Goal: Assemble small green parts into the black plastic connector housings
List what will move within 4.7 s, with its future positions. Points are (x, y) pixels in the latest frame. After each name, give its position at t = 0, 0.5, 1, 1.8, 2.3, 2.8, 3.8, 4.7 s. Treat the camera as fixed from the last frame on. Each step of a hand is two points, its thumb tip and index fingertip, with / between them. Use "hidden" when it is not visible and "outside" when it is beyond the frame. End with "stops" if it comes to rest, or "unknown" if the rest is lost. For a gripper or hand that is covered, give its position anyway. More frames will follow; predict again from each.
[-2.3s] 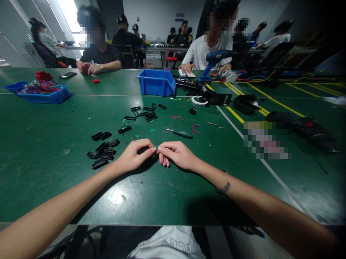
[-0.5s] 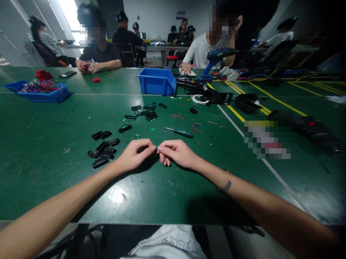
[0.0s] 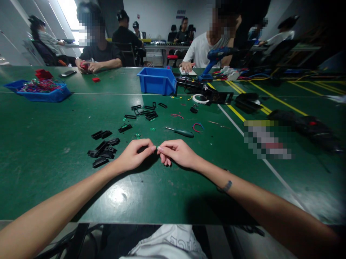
black plastic connector housing: hidden hidden hidden (145, 150) (145, 150) (147, 149) (149, 147) (150, 145)
left hand: (156, 148)/(152, 155) (156, 148)/(153, 154) (156, 148)/(153, 155) (156, 151)/(154, 153) (153, 152)/(154, 153) (154, 152)/(155, 149) (158, 151)/(157, 144) (154, 146)/(161, 139)

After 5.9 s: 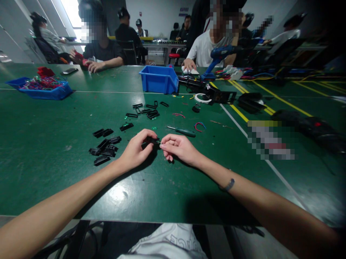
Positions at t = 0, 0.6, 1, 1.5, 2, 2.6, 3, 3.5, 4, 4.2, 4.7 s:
right hand: (161, 146)/(162, 146) (160, 147)/(161, 145) (160, 147)/(160, 147) (160, 146)/(159, 150) (160, 147)/(158, 147) (160, 148)/(156, 147) (159, 147)/(157, 148) (159, 147)/(158, 152) (159, 147)/(158, 152) stops

